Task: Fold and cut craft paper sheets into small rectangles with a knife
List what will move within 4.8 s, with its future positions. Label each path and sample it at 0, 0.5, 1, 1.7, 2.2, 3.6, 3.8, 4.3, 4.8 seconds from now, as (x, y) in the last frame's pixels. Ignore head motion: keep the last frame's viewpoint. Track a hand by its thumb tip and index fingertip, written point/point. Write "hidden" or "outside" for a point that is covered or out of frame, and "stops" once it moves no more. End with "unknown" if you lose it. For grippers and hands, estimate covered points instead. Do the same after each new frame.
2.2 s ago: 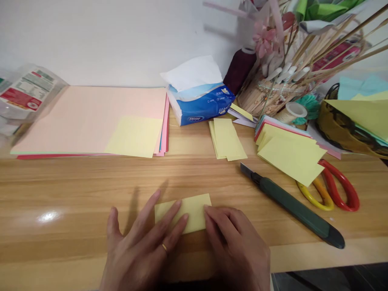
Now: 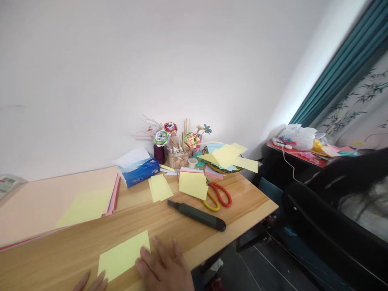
dark green craft knife: (197, 215) (197, 215) (197, 215) (197, 215) (191, 210) (145, 276) (144, 276) (146, 276) (142, 267)
yellow craft paper sheet: (124, 255) (126, 252) (127, 254) (125, 260) (102, 255) (105, 254) stops
right hand: (140, 269)/(138, 261) outside/(109, 282) (150, 280)/(145, 254) outside/(147, 251) (191, 215)/(189, 202) outside/(146, 261) (149, 290)/(147, 261) outside/(146, 261) (147, 278)/(144, 252)

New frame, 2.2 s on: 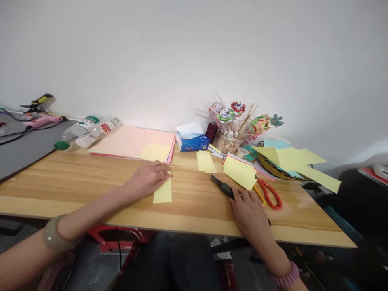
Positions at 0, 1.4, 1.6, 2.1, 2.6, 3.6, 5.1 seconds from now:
dark green craft knife: (233, 195) (190, 219) (189, 219) (190, 219) (188, 212) (187, 197) (184, 187)
left hand: (168, 178)/(168, 180) (165, 190)/(173, 179) (166, 194)/(174, 181) (166, 196)/(174, 181) unknown
right hand: (234, 198)/(234, 187) (194, 229)/(193, 210) (197, 229)/(194, 211) (197, 231)/(194, 210) (195, 220)/(192, 203) (191, 205)/(190, 190) (190, 196)/(186, 181)

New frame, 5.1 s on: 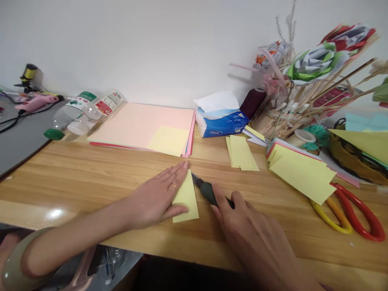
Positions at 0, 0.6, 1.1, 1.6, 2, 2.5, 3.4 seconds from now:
dark green craft knife: (212, 195) (236, 188) (267, 208) (284, 220) (282, 223) (245, 178) (258, 185)
yellow craft paper sheet: (186, 197) (184, 189) (175, 177) (216, 164) (249, 154) stops
yellow craft paper sheet: (168, 140) (168, 140) (168, 140) (168, 140) (168, 140) (173, 142) (203, 225)
left hand: (188, 208)/(192, 167) (180, 191)/(189, 161) (168, 177)/(168, 157) unknown
right hand: (221, 209)/(215, 186) (245, 201)/(242, 180) (277, 224)/(272, 198) (294, 235)/(291, 208) (294, 239)/(283, 209) (250, 187)/(248, 169) (239, 242)/(232, 240)

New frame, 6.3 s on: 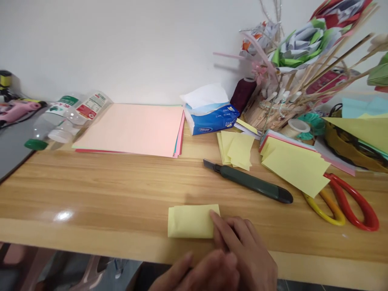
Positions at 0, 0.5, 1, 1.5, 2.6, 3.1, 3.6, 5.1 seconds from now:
dark green craft knife: (249, 181) (249, 181) (249, 181) (249, 181) (249, 181) (249, 181) (249, 181) (235, 179)
yellow craft paper sheet: (193, 221) (194, 222) (195, 222) (193, 221) (193, 226) (172, 212) (179, 216) (176, 207)
left hand: (205, 271)/(220, 257) (205, 259)/(208, 235) (201, 258)/(207, 236) (197, 263)/(209, 236) (158, 258)/(175, 243) (152, 259)/(164, 237) (155, 258)/(167, 239) (176, 204)/(188, 199)
right hand: (220, 229)/(211, 213) (217, 229)/(210, 213) (218, 228)/(210, 212) (228, 229)/(216, 213) (233, 267)/(220, 240) unknown

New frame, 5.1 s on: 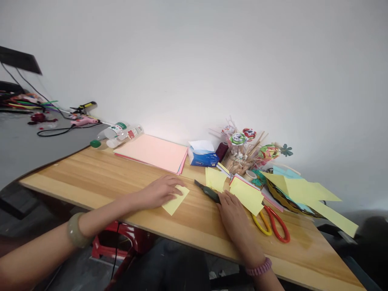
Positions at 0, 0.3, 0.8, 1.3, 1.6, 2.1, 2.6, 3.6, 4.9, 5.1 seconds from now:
dark green craft knife: (212, 195) (221, 199) (202, 240) (192, 239) (193, 239) (195, 239) (199, 235) (203, 241) (200, 229) (199, 229)
left hand: (177, 196)/(183, 197) (175, 207)/(184, 198) (179, 205)/(185, 198) (171, 216)/(186, 200) (172, 213)/(186, 199) (178, 206)/(185, 198) (179, 209)/(185, 199) (179, 220)/(185, 196) (177, 207)/(186, 198) (177, 207)/(186, 195)
right hand: (221, 204)/(217, 193) (227, 213)/(226, 196) (218, 266)/(205, 238) (211, 265)/(195, 238) (211, 262)/(195, 236) (215, 264)/(198, 235) (217, 262)/(202, 233) (223, 264)/(207, 238) (221, 248)/(201, 224) (220, 250)/(200, 224)

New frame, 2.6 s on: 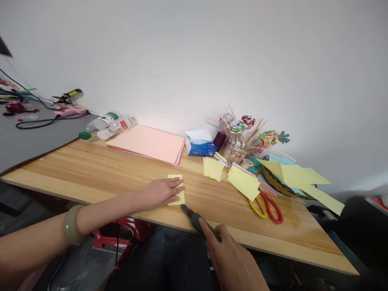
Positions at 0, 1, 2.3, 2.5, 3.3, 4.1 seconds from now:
dark green craft knife: (199, 223) (203, 228) (199, 217) (199, 217) (198, 215) (197, 206)
left hand: (179, 199)/(184, 190) (178, 210)/(184, 187) (177, 198)/(185, 188) (176, 197)/(185, 186) (176, 206)/(185, 184) (177, 205)/(181, 179)
right hand: (217, 247)/(202, 221) (223, 248)/(207, 225) (221, 234)/(200, 212) (219, 235)/(199, 213) (220, 238)/(200, 212) (219, 226)/(199, 202)

